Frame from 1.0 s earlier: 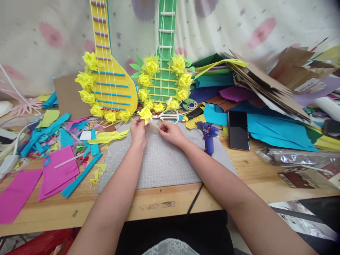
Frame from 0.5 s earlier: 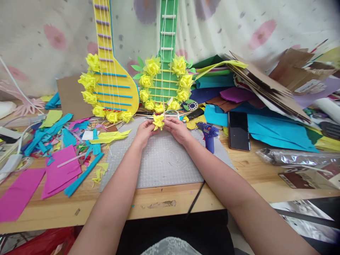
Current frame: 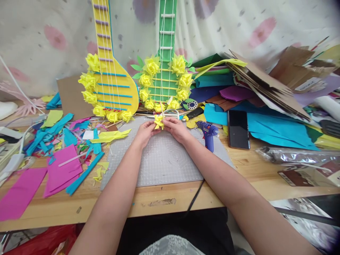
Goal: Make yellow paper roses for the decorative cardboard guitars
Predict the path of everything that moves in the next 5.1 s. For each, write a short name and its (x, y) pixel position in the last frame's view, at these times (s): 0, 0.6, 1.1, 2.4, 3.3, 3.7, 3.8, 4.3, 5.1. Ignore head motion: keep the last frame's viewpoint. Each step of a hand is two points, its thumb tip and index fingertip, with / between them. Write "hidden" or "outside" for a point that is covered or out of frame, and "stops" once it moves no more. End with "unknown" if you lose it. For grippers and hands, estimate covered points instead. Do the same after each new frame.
left hand: (157, 123)/(158, 123) (156, 120)/(163, 124) (154, 119)/(161, 123) (158, 125)/(160, 125) (160, 130)/(160, 128) (161, 133)/(161, 130) (161, 134)/(161, 131) (160, 131)/(159, 128) (158, 127)/(157, 125)

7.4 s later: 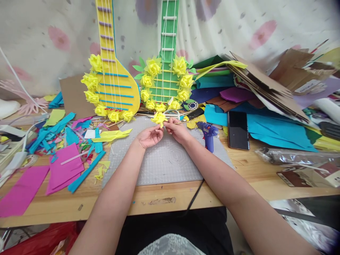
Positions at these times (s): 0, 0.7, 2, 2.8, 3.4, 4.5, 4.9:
yellow paper rose: (159, 118) (161, 114) (162, 118) (154, 114) (159, 112) (154, 114) (153, 115)
thin wooden stick: (168, 122) (170, 124) (177, 117) (161, 123) stops
left hand: (160, 126)/(162, 124) (158, 123)/(157, 122) (161, 124)/(156, 118) (152, 121)/(149, 116) (159, 125)/(154, 118) (154, 122)/(146, 120) (152, 121)/(142, 122)
right hand: (164, 123)/(174, 127) (162, 125)/(171, 128) (168, 117)/(177, 124) (159, 126)/(165, 129) (165, 121)/(167, 125) (162, 124)/(163, 124) (161, 124)/(162, 124)

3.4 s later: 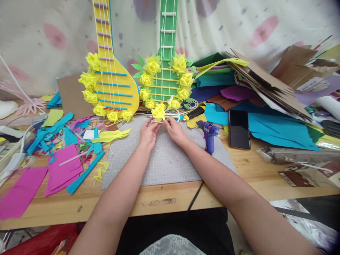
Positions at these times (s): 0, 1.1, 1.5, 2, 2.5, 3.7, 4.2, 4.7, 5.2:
yellow paper rose: (159, 112) (153, 114) (152, 115) (154, 114) (153, 116) (154, 117) stops
left hand: (158, 124)/(154, 118) (153, 121)/(145, 120) (151, 120)/(142, 121) (153, 121)/(145, 118) (152, 119)/(143, 120) (152, 121)/(142, 122) (152, 121)/(141, 123) (151, 121)/(141, 123) (154, 121)/(145, 122)

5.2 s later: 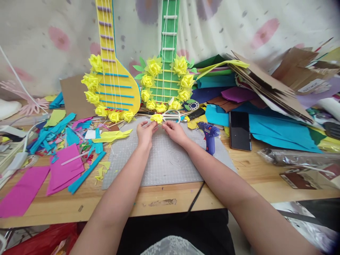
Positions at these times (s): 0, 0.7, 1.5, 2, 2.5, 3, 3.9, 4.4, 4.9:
yellow paper rose: (157, 118) (156, 117) (156, 118) (161, 121) (166, 116) (162, 115) (162, 115) (158, 118) (159, 115)
thin wooden stick: (162, 124) (162, 124) (166, 114) (167, 113) (173, 109) (167, 115) (168, 113) stops
left hand: (155, 122)/(146, 122) (155, 121)/(144, 122) (153, 121)/(145, 120) (157, 124)/(155, 123) (164, 126)/(157, 122) (161, 123)/(153, 121) (159, 125)/(155, 122) (157, 124)/(151, 122) (158, 124)/(155, 121)
right hand: (162, 125)/(164, 129) (161, 125)/(162, 129) (167, 119)/(170, 121) (168, 119)/(170, 121) (171, 115)/(174, 118) (167, 119)/(169, 121) stops

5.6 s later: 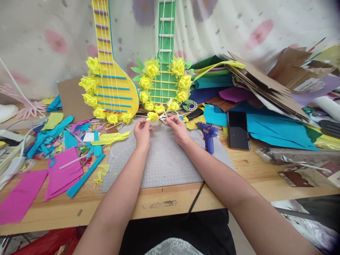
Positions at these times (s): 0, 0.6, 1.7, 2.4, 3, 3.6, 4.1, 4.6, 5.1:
yellow paper rose: (153, 118) (159, 118) (159, 119) (156, 120) (154, 125) (165, 125) (169, 124) (156, 117) (155, 116)
thin wooden stick: (166, 113) (162, 116) (158, 119) (168, 113) (167, 114) (168, 113) (172, 109) (159, 123) (158, 123)
left hand: (150, 120)/(148, 122) (152, 121)/(151, 124) (153, 121)/(151, 124) (151, 123)/(148, 122) (149, 120)/(147, 120) (160, 126)/(157, 121) (166, 127)/(159, 125) (153, 122)/(146, 123) (153, 123)/(147, 121)
right hand: (166, 119)/(167, 123) (164, 122)/(166, 124) (162, 125)/(165, 126) (168, 117)/(170, 121) (167, 117)/(169, 121) (169, 116)/(168, 120) (174, 114)/(172, 117) (162, 126)/(160, 126) (162, 126)/(160, 127)

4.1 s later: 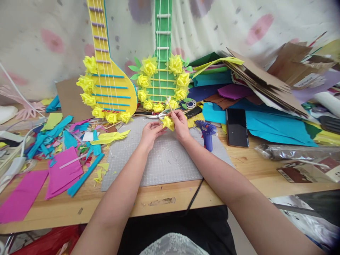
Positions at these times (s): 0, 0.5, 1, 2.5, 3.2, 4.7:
yellow paper rose: (168, 123) (154, 116) (153, 115) (157, 113) (152, 114) (152, 118)
thin wooden stick: (171, 107) (158, 122) stops
left hand: (164, 125)/(158, 123) (151, 121)/(144, 122) (152, 121)/(146, 120) (152, 122)/(150, 120) (151, 121)/(146, 124) (150, 118)/(149, 121)
right hand: (173, 112)/(170, 115) (160, 124)/(158, 125) (160, 125)/(159, 126) (161, 125)/(159, 124) (159, 125)/(157, 126) (159, 124)/(159, 127)

